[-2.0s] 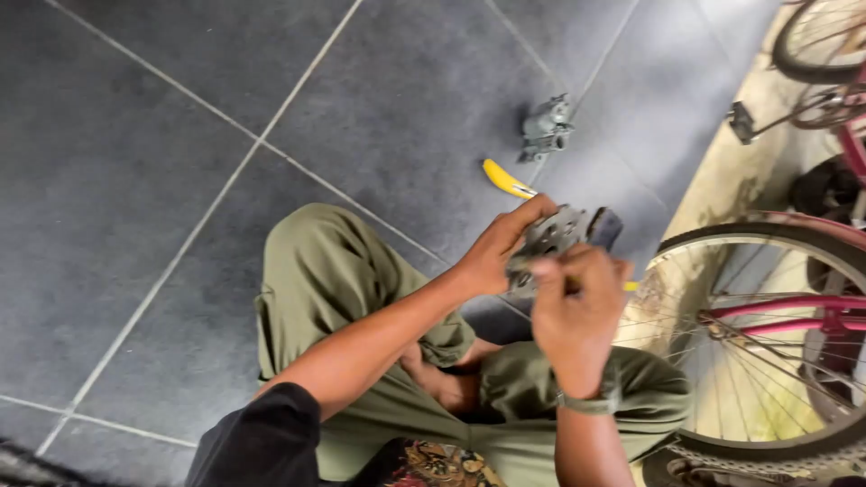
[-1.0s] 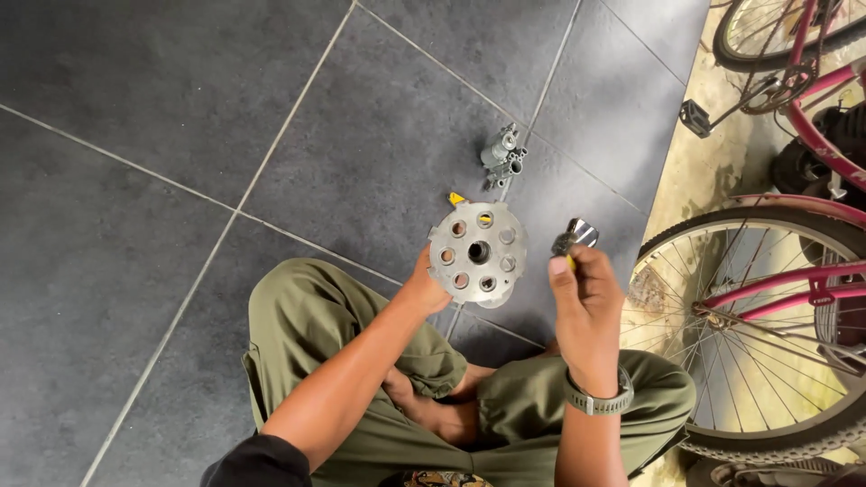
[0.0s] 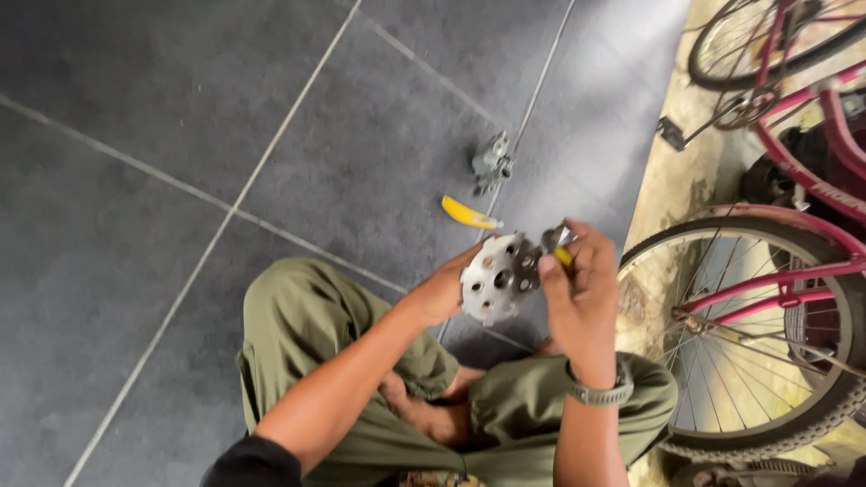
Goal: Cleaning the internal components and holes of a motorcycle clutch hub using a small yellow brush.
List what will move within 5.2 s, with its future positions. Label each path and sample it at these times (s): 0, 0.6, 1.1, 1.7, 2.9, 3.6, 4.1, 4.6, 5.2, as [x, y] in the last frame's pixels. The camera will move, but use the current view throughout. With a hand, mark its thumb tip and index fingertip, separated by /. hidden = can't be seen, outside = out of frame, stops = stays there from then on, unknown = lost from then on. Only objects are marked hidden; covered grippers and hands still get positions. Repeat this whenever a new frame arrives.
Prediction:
small yellow brush: [564, 257] [574, 270] [565, 287] [552, 284] [549, 275] [535, 283] [526, 278] [536, 274] [543, 281]
left hand: [486, 257]/[512, 246] [485, 255]/[517, 249] [498, 272]/[524, 261] [497, 273]/[517, 261] [483, 265]/[511, 251] [515, 262]/[518, 249] [492, 251]/[515, 230] [501, 273]/[521, 253] [504, 283]/[526, 257]
right hand: [549, 258]/[570, 225] [545, 268]/[566, 244] [546, 289]/[559, 265] [536, 276]/[536, 275] [540, 257]/[533, 267] [513, 261]/[509, 278] [506, 262]/[503, 271] [518, 262]/[515, 273] [530, 263]/[530, 264]

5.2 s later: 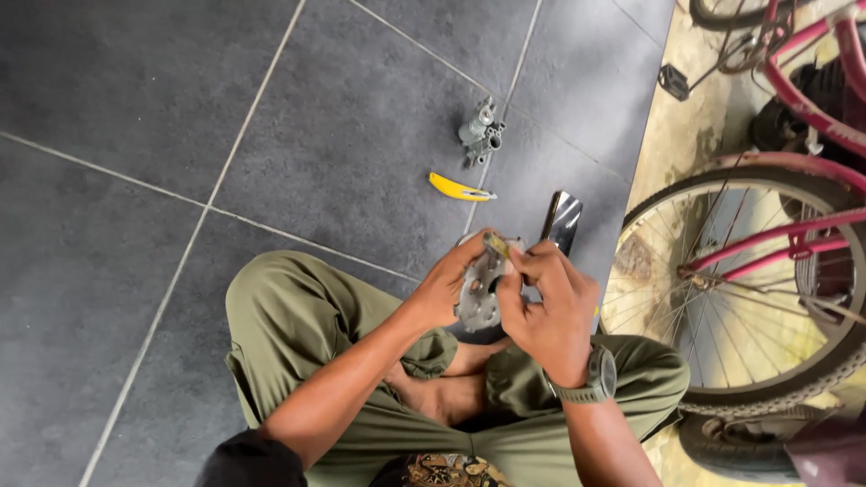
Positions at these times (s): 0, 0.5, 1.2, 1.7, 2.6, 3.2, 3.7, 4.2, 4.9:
small yellow brush: [532, 276] [605, 256] [527, 277] [567, 248] [580, 256] [565, 258] [563, 246] [550, 252] [585, 244]
left hand: [492, 278]/[515, 247] [485, 272]/[505, 242] [476, 274]/[494, 256] [490, 289]/[488, 265] [469, 270]/[484, 259] [471, 256]/[486, 255] [472, 250]/[491, 255] [468, 247]/[498, 242] [457, 248]/[491, 228]
right hand: [518, 257]/[517, 259] [571, 277]/[579, 269] [509, 274]/[502, 277] [555, 244]/[550, 253] [556, 253]/[549, 262] [548, 257]/[545, 267] [547, 236]/[545, 239] [531, 249]/[532, 251] [558, 237]/[561, 236]

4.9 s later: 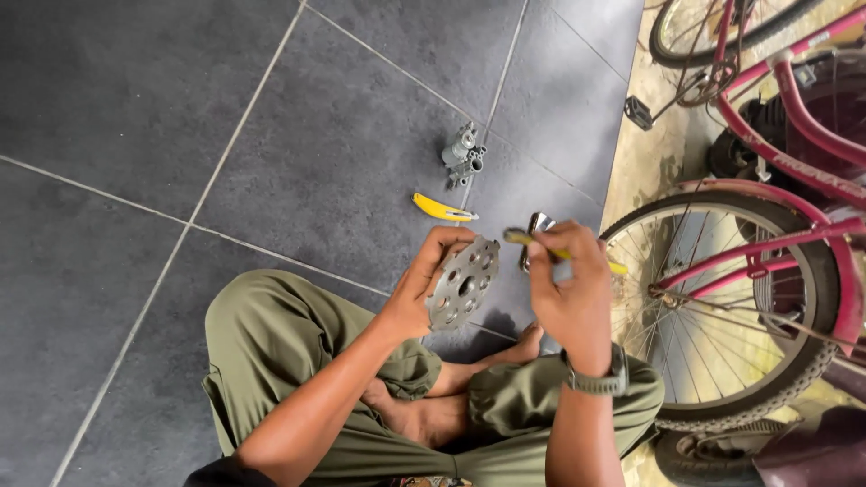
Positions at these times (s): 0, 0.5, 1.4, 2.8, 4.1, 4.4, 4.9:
silver metal clutch hub: [463, 284] [469, 284] [476, 282] [456, 277] [449, 264] [440, 264] [434, 260]
small yellow brush: [562, 253] [549, 258] [562, 252] [534, 263] [553, 225] [554, 229] [521, 240]
left hand: [438, 258]/[471, 238] [446, 264]/[473, 238] [459, 266]/[483, 233] [446, 253]/[466, 240] [428, 237]/[449, 229] [420, 244]/[438, 235] [411, 240]/[438, 230]
right hand: [536, 246]/[538, 246] [518, 255]/[519, 253] [537, 245]/[535, 242] [488, 261]/[505, 259] [504, 213]/[534, 224] [491, 217]/[527, 227] [477, 226]/[505, 237]

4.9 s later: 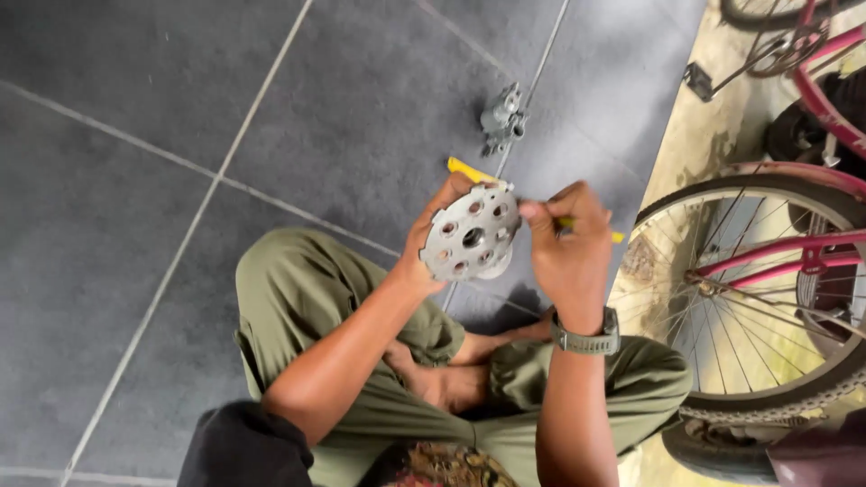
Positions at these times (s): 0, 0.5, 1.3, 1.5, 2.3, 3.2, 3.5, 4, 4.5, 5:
silver metal clutch hub: [471, 234] [470, 237] [480, 241] [491, 248] [495, 276] [497, 284] [513, 292] [492, 273] [492, 280] [482, 280]
small yellow brush: [568, 222] [561, 223] [577, 242] [591, 247] [598, 265] [609, 278] [610, 282] [602, 285] stops
left hand: [448, 210]/[478, 202] [438, 216]/[473, 204] [485, 221]/[487, 206] [495, 231]/[498, 214] [496, 262]/[506, 244] [471, 254]/[502, 251] [509, 261]/[530, 267] [468, 238]/[491, 248] [476, 249]/[502, 249] [466, 250]/[495, 245]
right hand: [521, 202]/[551, 217] [519, 203]/[549, 221] [530, 225]/[555, 243] [538, 229]/[565, 247] [542, 251]/[567, 269] [556, 255]/[579, 280] [560, 255]/[583, 284] [556, 257]/[579, 289] stops

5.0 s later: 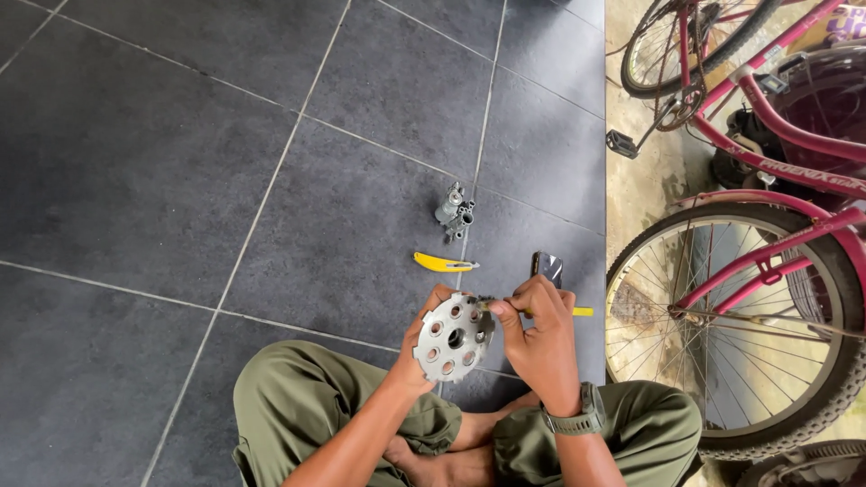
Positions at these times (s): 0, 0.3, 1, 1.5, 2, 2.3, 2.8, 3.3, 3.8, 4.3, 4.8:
silver metal clutch hub: [453, 337] [449, 333] [451, 334] [447, 324] [452, 318] [456, 313] [455, 314] [451, 314] stops
small yellow brush: [530, 307] [530, 307] [519, 305] [512, 303] [499, 314] [499, 317] [490, 322] [484, 323] [479, 329] [474, 324] [471, 309]
left hand: [431, 314]/[457, 305] [414, 316]/[446, 303] [425, 312]/[451, 299] [441, 312]/[452, 281] [448, 318]/[457, 277] [456, 321]/[459, 273] [422, 295]/[460, 269] [404, 290]/[458, 272] [395, 282]/[461, 266] [416, 296]/[449, 268] [422, 289]/[453, 257]
right hand: [489, 296]/[513, 317] [488, 297]/[513, 313] [479, 294]/[499, 307] [488, 294]/[504, 300] [484, 309]/[491, 299] [483, 309]/[487, 302] [474, 316]/[479, 308] [467, 321]/[472, 314] [461, 328]/[463, 322] [453, 316]/[453, 324] [448, 298]/[453, 304]

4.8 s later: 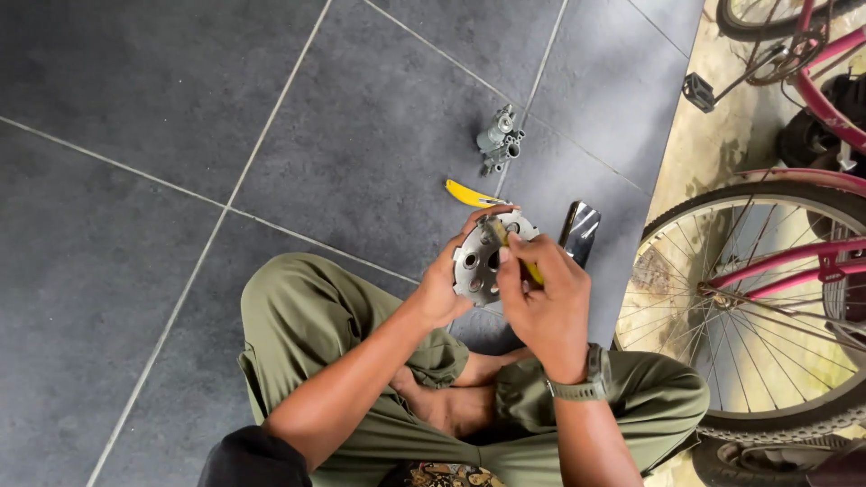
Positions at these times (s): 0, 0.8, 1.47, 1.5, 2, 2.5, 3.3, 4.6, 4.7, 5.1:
silver metal clutch hub: [492, 258] [486, 247] [491, 259] [492, 262] [497, 268] [497, 272] stops
small yellow brush: [529, 265] [512, 272] [528, 272] [536, 267] [561, 253] [565, 244] [557, 240] [549, 234] [557, 226] [561, 232]
left hand: [473, 229]/[513, 199] [462, 226]/[503, 193] [476, 233]/[511, 208] [474, 231]/[510, 209] [480, 235]/[517, 218] [481, 235]/[518, 221] [479, 234]/[517, 222] [478, 229]/[524, 214] stops
right hand: [506, 247]/[508, 255] [490, 253]/[487, 263] [513, 264]/[518, 254] [517, 264]/[521, 253] [522, 263]/[523, 256] [522, 258]/[523, 258] [523, 261]/[517, 258] [518, 261]/[508, 255] [534, 245]/[527, 237] [524, 247]/[516, 244]

